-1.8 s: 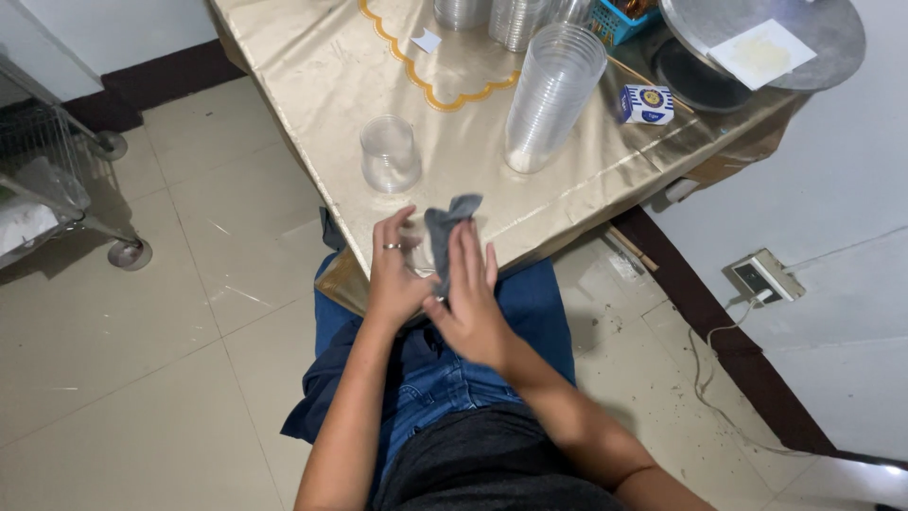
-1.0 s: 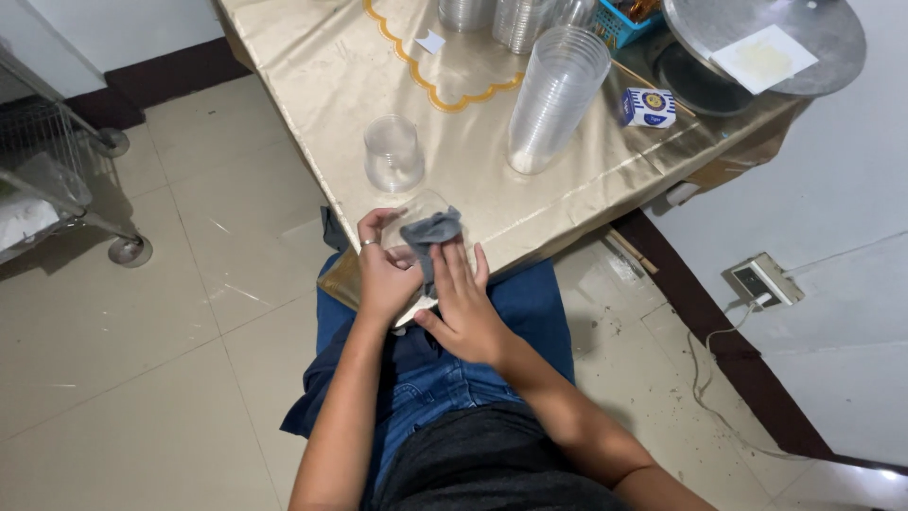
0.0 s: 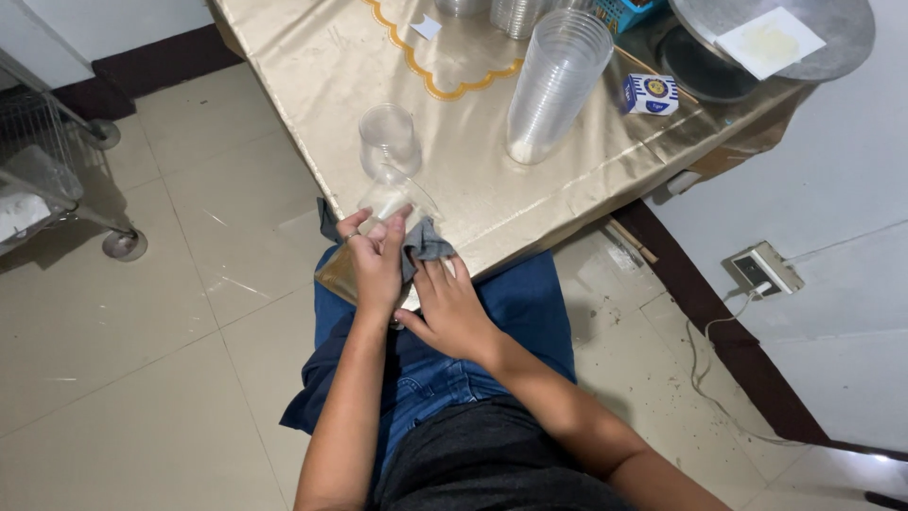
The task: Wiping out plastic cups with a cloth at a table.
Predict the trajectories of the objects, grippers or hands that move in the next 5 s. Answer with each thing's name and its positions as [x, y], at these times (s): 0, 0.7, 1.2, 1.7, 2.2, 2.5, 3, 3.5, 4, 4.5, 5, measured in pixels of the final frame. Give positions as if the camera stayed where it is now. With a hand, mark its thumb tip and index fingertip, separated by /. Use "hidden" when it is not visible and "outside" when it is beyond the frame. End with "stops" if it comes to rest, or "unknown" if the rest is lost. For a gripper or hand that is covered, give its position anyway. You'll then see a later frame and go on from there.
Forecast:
clear plastic cup: [396, 209] [457, 249] [446, 234] [514, 153] [568, 26] [561, 39] [563, 45] [561, 44] [563, 46] stops
left hand: [397, 221]/[374, 213] [445, 266]/[438, 231] [444, 264]/[420, 219] [445, 264]/[425, 212] [443, 264]/[432, 221] [443, 264]/[432, 222] [442, 262]/[432, 223] stops
right hand: [396, 315]/[413, 259] [411, 310]/[416, 261] [441, 272]/[457, 220] [539, 165]/[520, 152] [566, 53]/[567, 46] [562, 66]/[562, 61] [562, 75]/[562, 72] [565, 70]/[562, 68] [554, 80]/[563, 74] [554, 66]/[564, 76] [554, 70]/[558, 50]

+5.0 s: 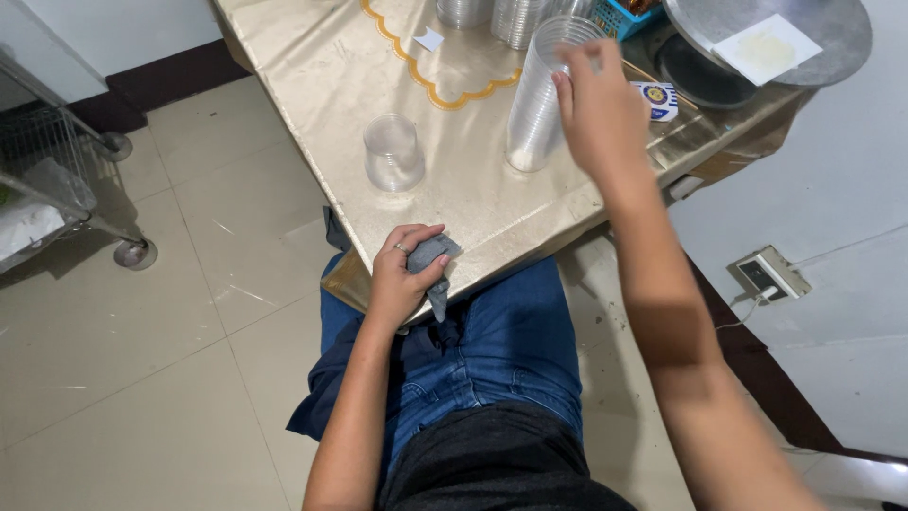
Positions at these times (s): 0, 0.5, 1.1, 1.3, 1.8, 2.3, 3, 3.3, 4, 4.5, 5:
gray cloth: [433, 257] [435, 239] [492, 211] [474, 211] [450, 229] [441, 236] [452, 212] [447, 228] [443, 233] [477, 216] [478, 216]
left hand: [446, 259]/[440, 229] [425, 244]/[407, 199] [468, 245]/[484, 207] [454, 241]/[467, 214] [444, 241]/[453, 223] [466, 250]/[435, 219] [442, 241]/[418, 213] [451, 245]/[423, 211] [449, 249]/[394, 205] [426, 172]/[357, 127] [422, 162]/[360, 123]
right hand: [557, 76]/[560, 57] [443, 264]/[449, 235] [471, 240]/[485, 207] [470, 235]/[469, 218] [453, 261]/[459, 226] [449, 264]/[451, 228] [476, 223]/[487, 209] [468, 232]/[471, 215] [448, 256]/[449, 224] [478, 240]/[482, 228] [478, 238]/[494, 226]

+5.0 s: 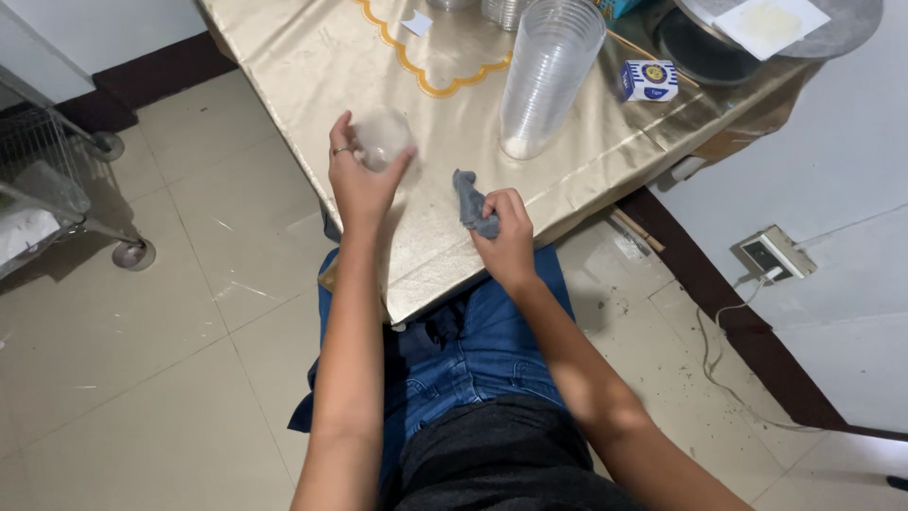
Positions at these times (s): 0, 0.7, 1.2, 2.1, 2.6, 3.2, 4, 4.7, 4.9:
gray cloth: [472, 204] [474, 197] [474, 220] [505, 195] [492, 194] [495, 184] stops
clear plastic cup: [382, 143] [434, 170] [448, 188] [416, 209] [446, 231] [443, 220] stops
clear plastic cup: hidden hidden hidden [480, 166] [465, 160] [417, 135] stops
left hand: [413, 150]/[347, 112] [436, 193]/[396, 154] [466, 203]/[431, 167] [400, 200]/[427, 164] [457, 235]/[455, 182] [453, 222]/[444, 184] [458, 212]/[444, 175] stops
right hand: [473, 226]/[489, 214] [510, 205]/[488, 190] [468, 227]/[466, 208] [514, 189]/[504, 183] [500, 191]/[488, 182] [506, 191]/[497, 176] [513, 190]/[505, 173] [506, 191]/[512, 163] [505, 191]/[510, 164]

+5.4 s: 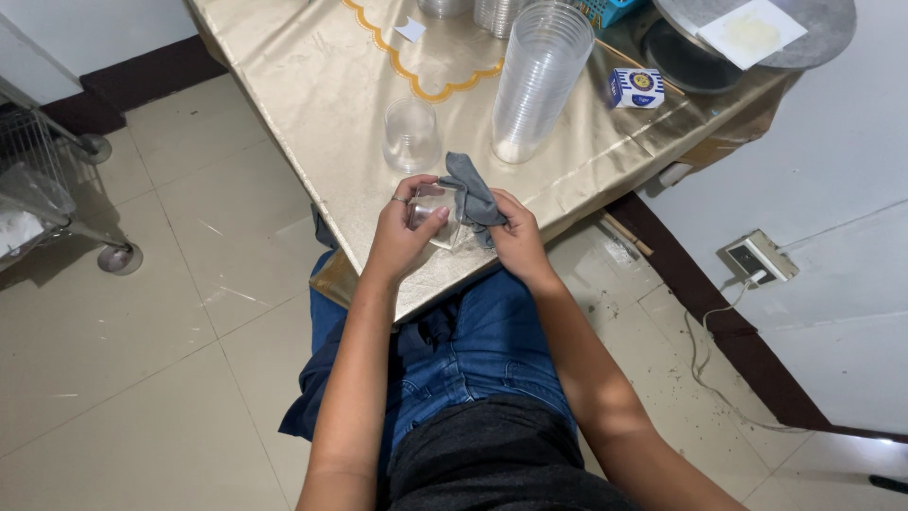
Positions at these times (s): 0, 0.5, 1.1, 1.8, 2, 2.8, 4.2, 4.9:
gray cloth: [472, 196] [473, 196] [472, 196] [474, 196] [474, 195] [473, 194] [470, 217] [451, 233]
right hand: [483, 215]/[473, 193] [479, 215]/[472, 193] [478, 215]/[470, 195] [478, 213]/[473, 194] [479, 214]/[473, 193] [481, 215]/[475, 190] [479, 223]/[466, 213] [482, 245]/[456, 220]

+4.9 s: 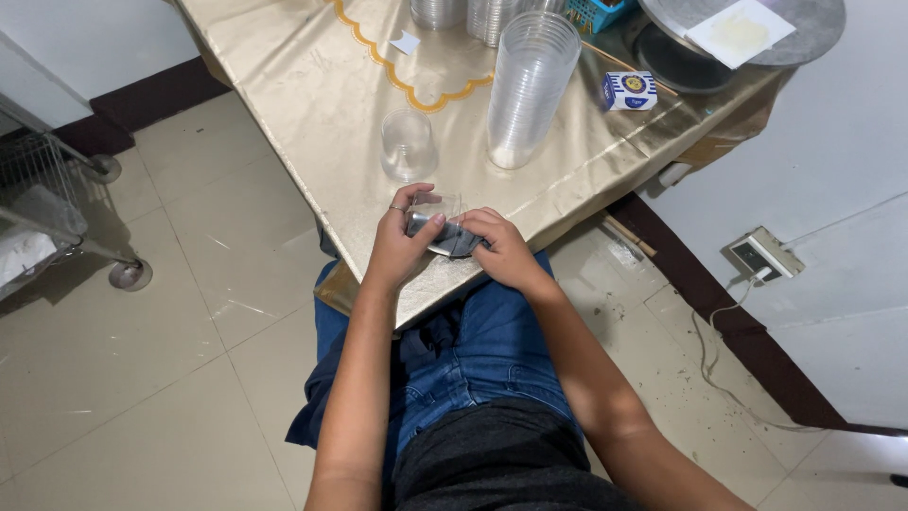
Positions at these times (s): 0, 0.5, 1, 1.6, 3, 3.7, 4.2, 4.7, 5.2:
gray cloth: [450, 238] [450, 239] [451, 239] [444, 240] [451, 250] [453, 250] [453, 251] [470, 249] [467, 249]
clear plastic cup: [436, 223] [435, 223] [435, 224] [434, 226] [443, 236] [443, 236] [444, 234] [452, 240] [453, 238]
left hand: [443, 218]/[432, 189] [442, 220]/[431, 189] [443, 220]/[431, 190] [448, 229]/[420, 192] [454, 243]/[424, 201] [454, 244]/[425, 204] [454, 245]/[425, 203] [474, 265]/[447, 210] [475, 265]/[446, 211]
right hand: [481, 250]/[454, 226] [478, 250]/[453, 226] [477, 253]/[454, 229] [472, 261]/[436, 219] [462, 242]/[444, 235] [462, 242]/[445, 239] [462, 244]/[446, 238] [514, 216]/[459, 226] [507, 218]/[459, 227]

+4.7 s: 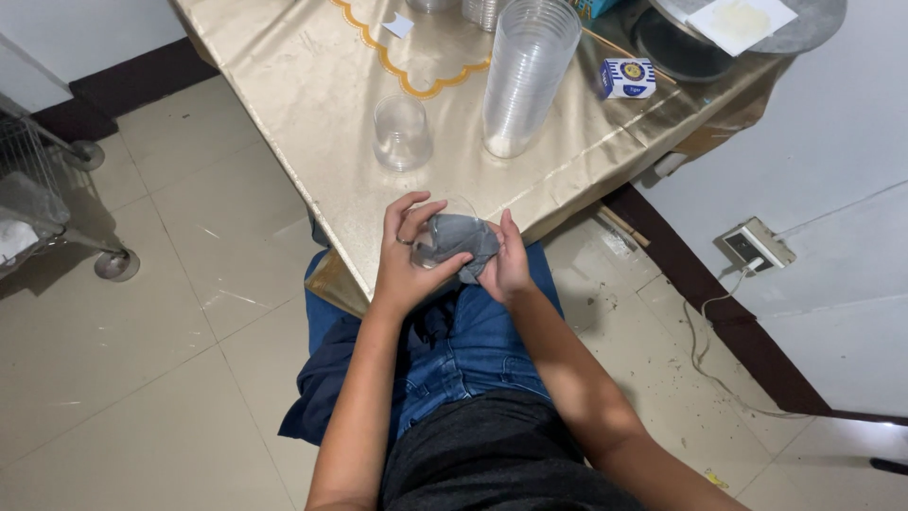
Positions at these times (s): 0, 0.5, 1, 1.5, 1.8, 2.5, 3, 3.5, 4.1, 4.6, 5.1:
gray cloth: [464, 243] [461, 243] [459, 240] [432, 254] [441, 249] [444, 238] [445, 249] [458, 228] [444, 250] [466, 244] [456, 244]
left hand: [468, 259]/[441, 203] [469, 259]/[440, 204] [465, 250]/[415, 196] [446, 243]/[397, 193] [457, 250]/[404, 194] [450, 251]/[415, 187] [442, 246]/[412, 195] [457, 250]/[423, 200] [442, 243]/[419, 206] [472, 265]/[449, 206] [464, 262]/[421, 200]
right hand: [509, 209]/[453, 219] [502, 211]/[453, 220] [509, 210]/[444, 221] [481, 240]/[427, 242] [496, 218]/[430, 237] [456, 232]/[437, 229] [467, 262]/[434, 242] [487, 223]/[451, 222] [449, 292]/[439, 266] [515, 208]/[458, 240] [480, 223]/[450, 236]

